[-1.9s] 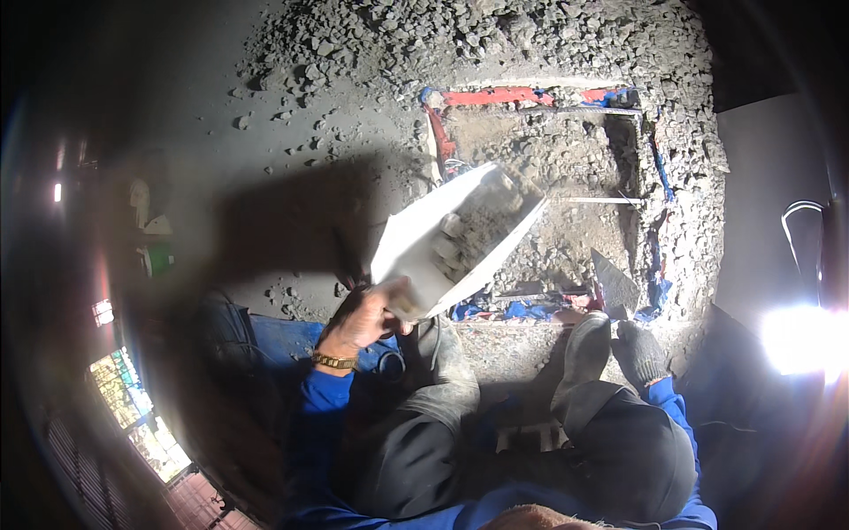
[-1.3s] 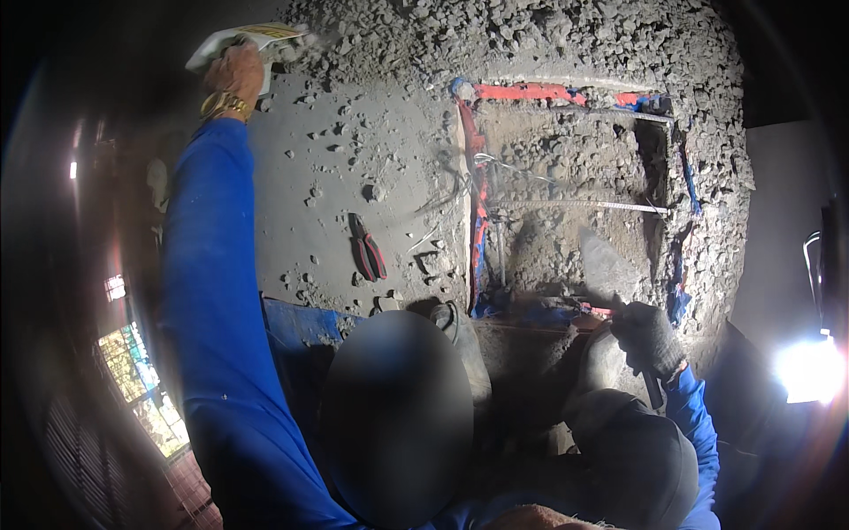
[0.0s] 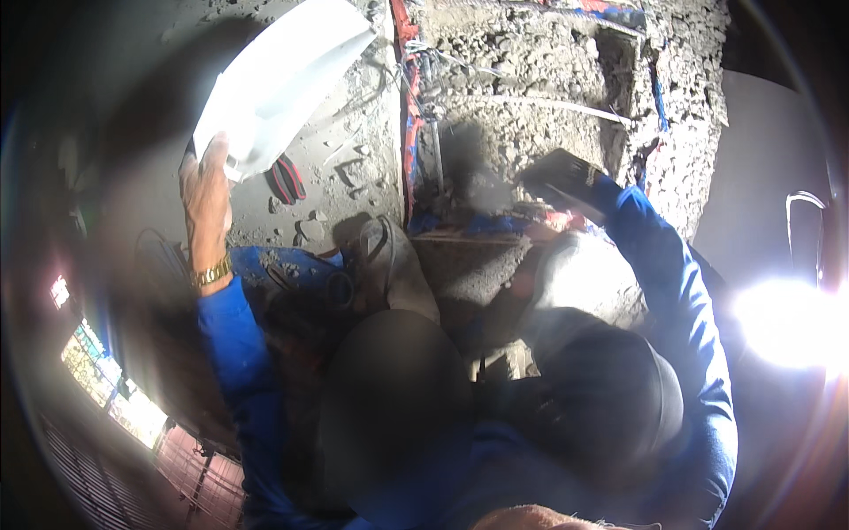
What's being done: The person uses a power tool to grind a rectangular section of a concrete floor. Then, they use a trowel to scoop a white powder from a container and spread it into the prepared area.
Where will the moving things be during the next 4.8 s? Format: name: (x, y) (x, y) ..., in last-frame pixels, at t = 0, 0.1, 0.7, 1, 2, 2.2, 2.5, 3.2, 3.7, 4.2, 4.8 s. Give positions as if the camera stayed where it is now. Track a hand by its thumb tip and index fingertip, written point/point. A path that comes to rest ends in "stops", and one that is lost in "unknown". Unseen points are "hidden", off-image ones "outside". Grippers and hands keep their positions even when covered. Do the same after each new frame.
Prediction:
white plastic jug scoop: (281, 82) (281, 82) (276, 97) (250, 98) (310, 138) (301, 138) (317, 128) (390, 143) (474, 195) (505, 175) (507, 170)
metal trowel: (488, 188) (521, 161) (510, 198) (509, 183) (511, 171) (532, 140) (520, 193) (527, 180) (589, 167) (623, 158) (589, 148)
left hand: (231, 130)/(229, 123) (221, 134)/(219, 125) (227, 140)/(233, 135) (215, 148)/(238, 147) (220, 166)/(240, 169) (239, 174)/(260, 179) (261, 161)/(281, 170) (312, 173)/(323, 170) (429, 224)/(412, 208) (521, 198)/(502, 193) (519, 191)/(514, 196)
right hand: (542, 188)/(539, 185) (564, 174)/(567, 178) (559, 187)/(567, 193) (558, 178)/(572, 182) (561, 165)/(558, 166) (576, 146)/(570, 143) (572, 183)/(568, 178) (578, 173)/(578, 170) (611, 212)/(611, 211) (628, 205)/(626, 193) (583, 185)/(591, 171)

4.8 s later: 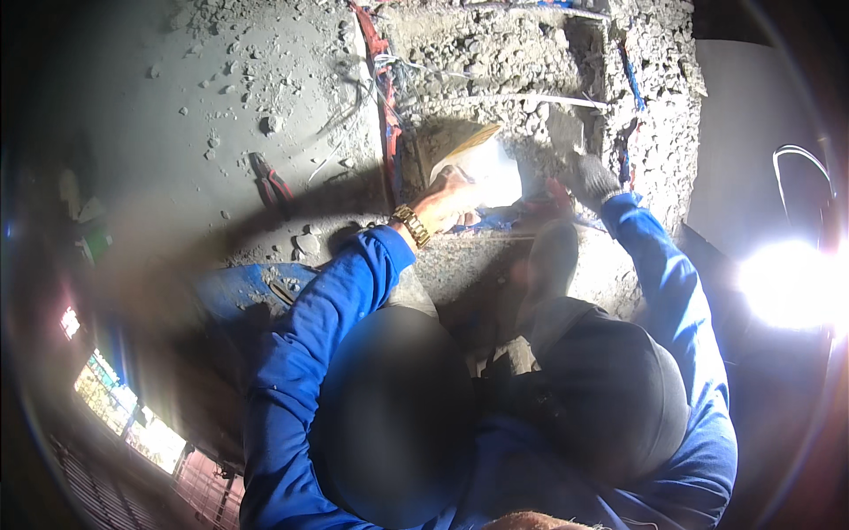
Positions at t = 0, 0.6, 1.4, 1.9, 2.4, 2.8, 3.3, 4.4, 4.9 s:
white plastic jug scoop: (480, 167) (479, 162) (488, 159) (491, 162) (486, 161) (495, 164) (426, 155) (285, 40) (257, 89)
metal trowel: (565, 135) (584, 133) (568, 119) (580, 129) (546, 137) (552, 156) (583, 184) (448, 172) (481, 177)
left hand: (494, 186)/(492, 192) (473, 169)/(472, 178) (486, 195)/(485, 166) (488, 179)/(481, 190) (487, 172)/(480, 183) (473, 201)/(470, 200) (362, 209)/(371, 197) (244, 64)/(243, 65) (214, 126)/(221, 126)
right hand: (564, 173)/(570, 158) (583, 171)/(587, 157) (570, 160)/(574, 153) (573, 181)/(581, 173) (555, 193)/(562, 183) (576, 216)/(579, 207) (586, 244)/(590, 221) (494, 196)/(496, 192) (533, 183)/(534, 185)

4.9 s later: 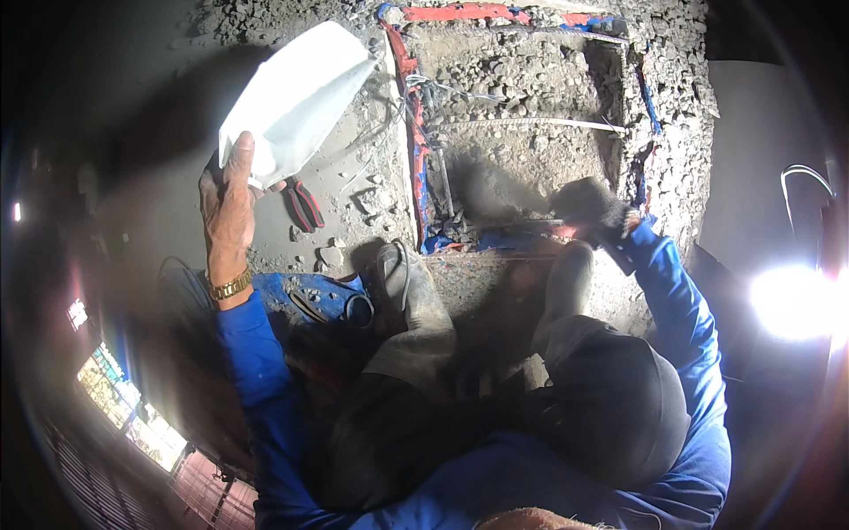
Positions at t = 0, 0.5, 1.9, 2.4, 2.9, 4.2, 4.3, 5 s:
white plastic jug scoop: (295, 103) (311, 118) (387, 144) (466, 212) (492, 194) (502, 183) (508, 177) (506, 175)
metal trowel: (504, 199) (505, 204) (537, 174) (531, 175) (594, 186) (579, 128) (584, 122) (578, 129)
left hand: (252, 137)/(256, 136) (259, 154)/(265, 153) (324, 186)/(315, 173) (433, 219)/(423, 240) (484, 207)/(465, 220) (521, 182)/(524, 193) (523, 182)/(525, 192) (513, 187)/(514, 200)
right hand: (553, 206)/(555, 207) (546, 208)/(551, 212) (563, 190)/(568, 194) (554, 189)/(557, 197) (608, 224)/(610, 229) (584, 167)/(589, 162) (582, 159)/(588, 154) (584, 172)/(588, 169)

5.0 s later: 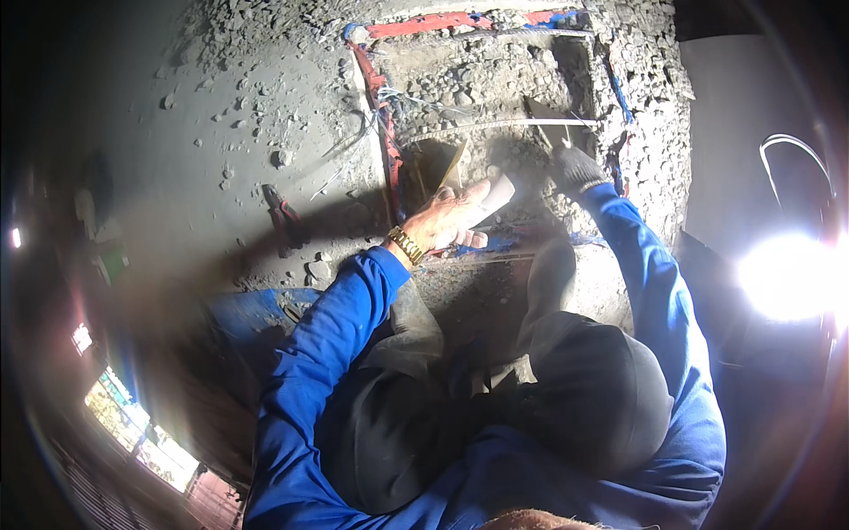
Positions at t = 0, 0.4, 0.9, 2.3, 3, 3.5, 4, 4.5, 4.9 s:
white plastic jug scoop: (474, 180) (471, 180) (471, 179) outside (326, 106) (295, 198) (341, 228) (401, 238) (401, 239)
metal trowel: (547, 126) (538, 151) (522, 181) (530, 189) (456, 168) (495, 161) (524, 151) (505, 153) (453, 165)
left hand: (481, 191)/(485, 203) (484, 197)/(494, 195) (470, 190)/(482, 191) outside/(145, 7) (274, 133)/(271, 131) (243, 240)/(237, 213) (289, 255)/(282, 224) (358, 266)/(346, 260) (387, 276)/(341, 282)
right hand: (556, 168)/(561, 164) (555, 198)/(558, 191) (528, 194)/(527, 182) (563, 244)/(567, 235) (486, 186)/(477, 177) (529, 184)/(529, 189) (547, 177)/(548, 175) (527, 174)/(527, 178) (482, 176)/(486, 181)

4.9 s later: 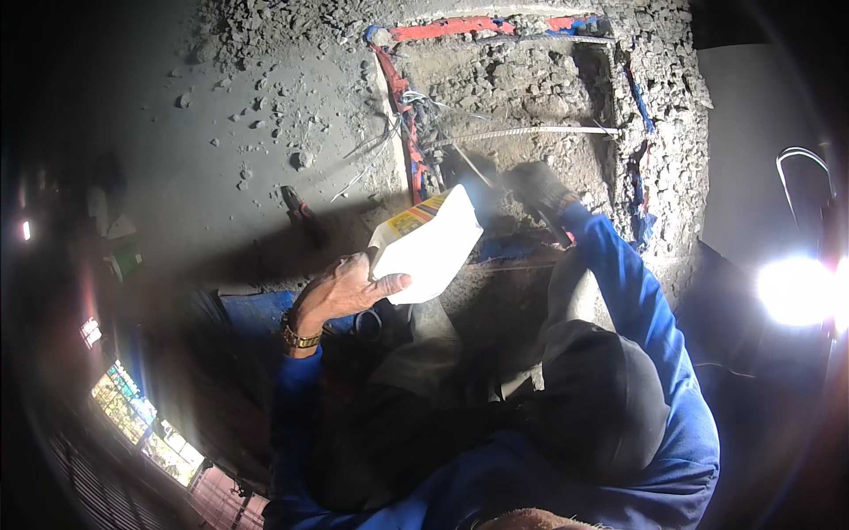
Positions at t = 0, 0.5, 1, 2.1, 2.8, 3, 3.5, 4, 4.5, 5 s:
white plastic jug scoop: (424, 244) (434, 246) (449, 242) (492, 181) (491, 163) (486, 175) (491, 167) stops
metal trowel: (475, 170) (505, 160) (515, 167) (597, 154) (554, 162) (595, 171) (550, 164) (586, 110) (581, 150) (578, 159)
left hand: (411, 281)/(363, 286) (409, 284)/(359, 291) (427, 280)/(375, 290) (511, 220)/(482, 214) (493, 204)/(469, 193) (497, 213)/(473, 205) (506, 209)/(479, 195) (508, 207)/(477, 194) (501, 210)/(477, 195) (502, 211)/(479, 197)
right hand: (505, 181)/(508, 186) (538, 186)/(535, 180) (557, 197)/(550, 191) (600, 199)/(605, 182) (554, 216)/(559, 207) (590, 219)/(596, 206) (548, 218)/(559, 205) (575, 149)/(575, 143) (585, 202)/(589, 187) (575, 206)/(578, 195)

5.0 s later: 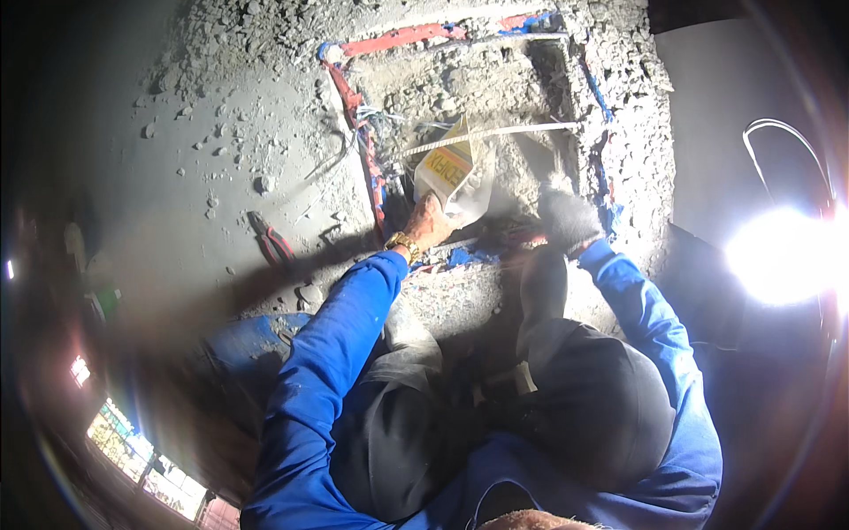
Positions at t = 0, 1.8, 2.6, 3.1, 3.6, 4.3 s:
white plastic jug scoop: (454, 172) (168, 51) (313, 152) (314, 214) (319, 232) (402, 276)
metal trowel: (539, 156) (535, 198) (463, 201) (451, 199) (443, 204) (407, 161)
left hand: (466, 216)/(443, 204) (139, 48)/(129, 70) (227, 203)/(220, 186) (242, 265)/(236, 246) (270, 269)/(261, 249) (359, 302)/(343, 317)
right hand: (540, 203)/(542, 192) (559, 254)/(556, 246) (485, 212)/(485, 212) (479, 212)/(478, 208) (482, 213)/(486, 211) (447, 169)/(447, 176)

